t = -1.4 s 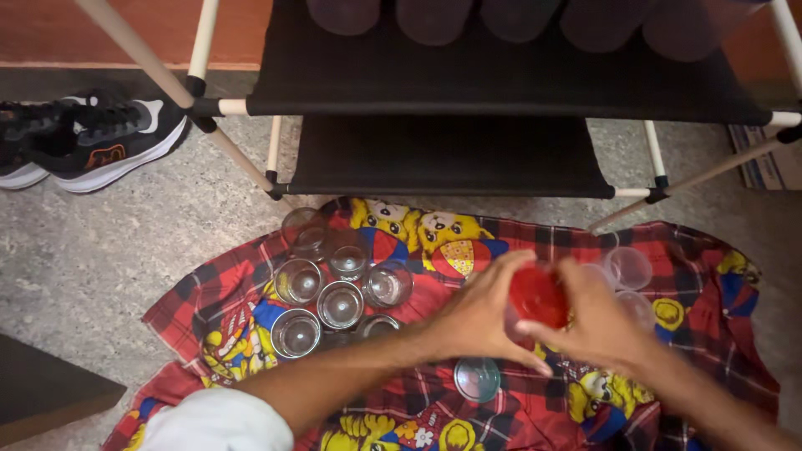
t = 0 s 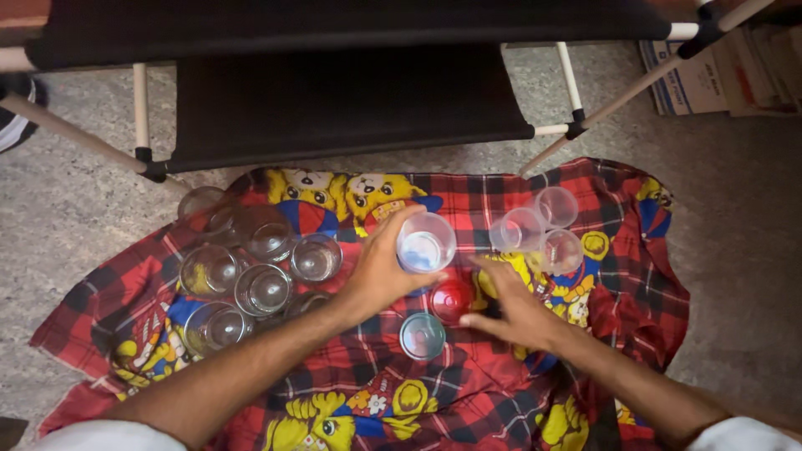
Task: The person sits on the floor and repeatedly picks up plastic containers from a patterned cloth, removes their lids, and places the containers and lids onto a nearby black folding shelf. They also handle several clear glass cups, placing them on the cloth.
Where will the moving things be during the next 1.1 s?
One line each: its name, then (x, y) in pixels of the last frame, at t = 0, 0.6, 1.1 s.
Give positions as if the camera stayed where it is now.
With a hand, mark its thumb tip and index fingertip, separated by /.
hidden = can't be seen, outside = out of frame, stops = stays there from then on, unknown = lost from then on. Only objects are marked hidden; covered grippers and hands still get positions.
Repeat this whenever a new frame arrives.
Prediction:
clear plastic container: (426, 243) (491, 290) (527, 280)
left hand: (443, 278)/(422, 209) (472, 332)/(475, 238) (456, 313)/(451, 244)
right hand: (464, 320)/(474, 257) (499, 331)/(496, 262) (520, 311)/(537, 253)

